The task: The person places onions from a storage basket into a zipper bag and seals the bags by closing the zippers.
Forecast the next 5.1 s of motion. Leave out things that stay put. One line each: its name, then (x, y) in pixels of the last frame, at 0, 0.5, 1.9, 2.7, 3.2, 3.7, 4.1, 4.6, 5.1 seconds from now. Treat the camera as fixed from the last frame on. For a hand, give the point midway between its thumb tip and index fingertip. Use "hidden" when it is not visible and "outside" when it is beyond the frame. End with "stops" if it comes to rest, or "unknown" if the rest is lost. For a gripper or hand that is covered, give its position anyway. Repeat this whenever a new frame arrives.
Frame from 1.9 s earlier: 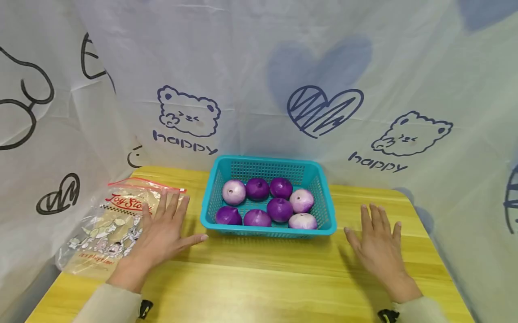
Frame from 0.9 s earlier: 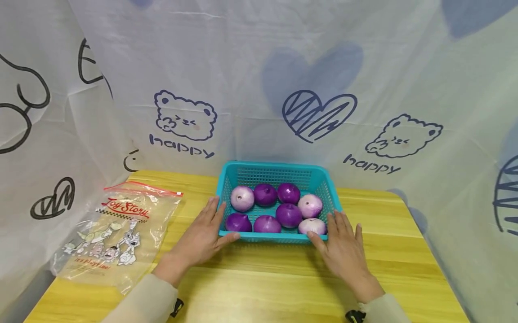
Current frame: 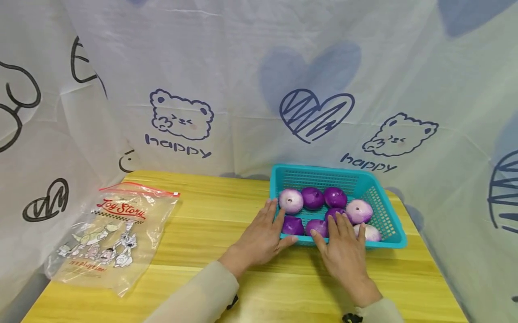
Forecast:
teal plastic basket: (333, 207) (343, 208) (361, 208) stops
clear printed bag with red zipper: (113, 235) (113, 235) (113, 231) (160, 219) (207, 224) (201, 225) (201, 226) (199, 225) (205, 221)
right hand: (317, 220) (333, 220) (312, 215) (309, 214) (307, 213) (304, 214) (302, 217) stops

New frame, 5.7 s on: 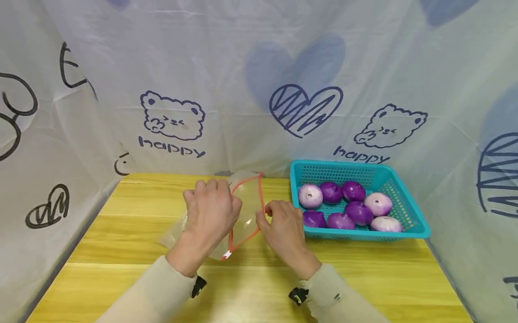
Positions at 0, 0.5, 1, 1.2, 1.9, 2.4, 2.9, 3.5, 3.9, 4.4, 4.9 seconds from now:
clear printed bag with red zipper: (216, 220) (220, 240) (230, 231) (236, 237) (235, 238) (229, 239) (226, 240) (226, 239) (225, 238) stops
left hand: (225, 199) (213, 208) (206, 207) (224, 210) (234, 209) (235, 212) (236, 217) (232, 213) stops
right hand: (261, 210) (263, 218) (282, 216) (277, 216) (277, 217) (276, 219) (274, 220) (274, 222) (271, 219) (301, 201) (317, 189)

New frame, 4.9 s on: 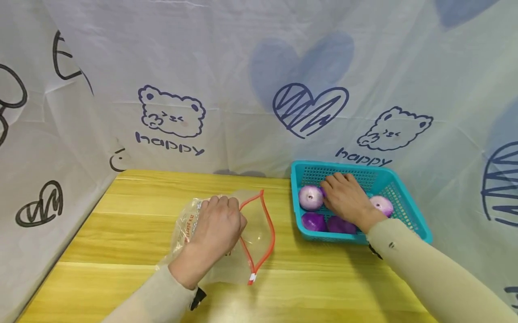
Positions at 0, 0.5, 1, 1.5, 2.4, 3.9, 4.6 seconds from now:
pale lilac onion: (311, 198) (311, 198) (309, 197) (310, 197) (314, 181) (285, 196) (263, 220)
right hand: (319, 191) (309, 192) (305, 192) (304, 193) (311, 181) (286, 196) (262, 211)

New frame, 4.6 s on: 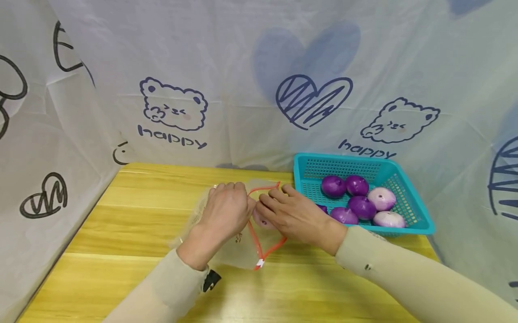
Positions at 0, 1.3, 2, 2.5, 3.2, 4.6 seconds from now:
clear printed bag with red zipper: (231, 225) (237, 240) (240, 232) stops
pale lilac onion: (265, 214) hidden (241, 233) stops
dark purple onion: (321, 211) (321, 211) (321, 211) (321, 211) (321, 211) (313, 200)
right hand: (264, 205) (275, 200) (279, 201) (283, 202) (314, 195) (313, 199)

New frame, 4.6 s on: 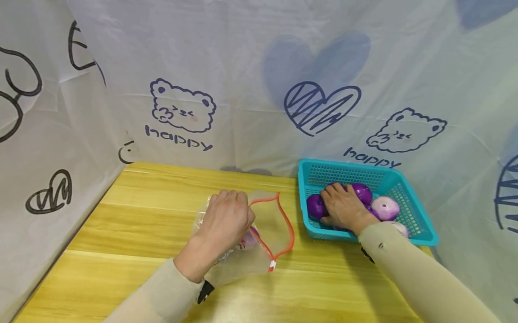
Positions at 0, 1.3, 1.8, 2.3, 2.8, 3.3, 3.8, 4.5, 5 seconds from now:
dark purple onion: (318, 206) (324, 193) (328, 186) (325, 181) (318, 178) (308, 178) (281, 203) (270, 220) (247, 250)
right hand: (316, 205) (322, 193) (326, 188) (323, 183) (317, 177) (308, 179) (283, 201) (270, 217) (280, 209)

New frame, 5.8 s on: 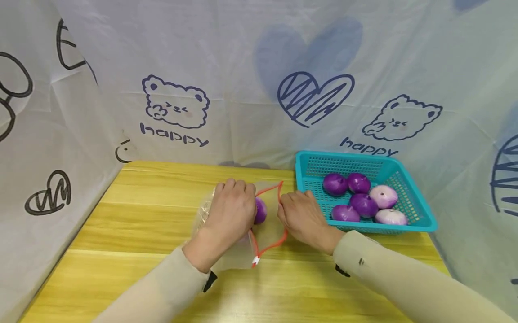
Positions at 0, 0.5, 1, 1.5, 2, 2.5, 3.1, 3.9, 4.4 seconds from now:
medium purple onion: (346, 214) (346, 214) (346, 214) (346, 214) (346, 214) (346, 214) (341, 212) (337, 204) (330, 201)
right hand: (282, 206) (284, 202) (288, 201) (295, 196) (323, 185) (341, 195) (339, 200) (335, 201) (330, 198)

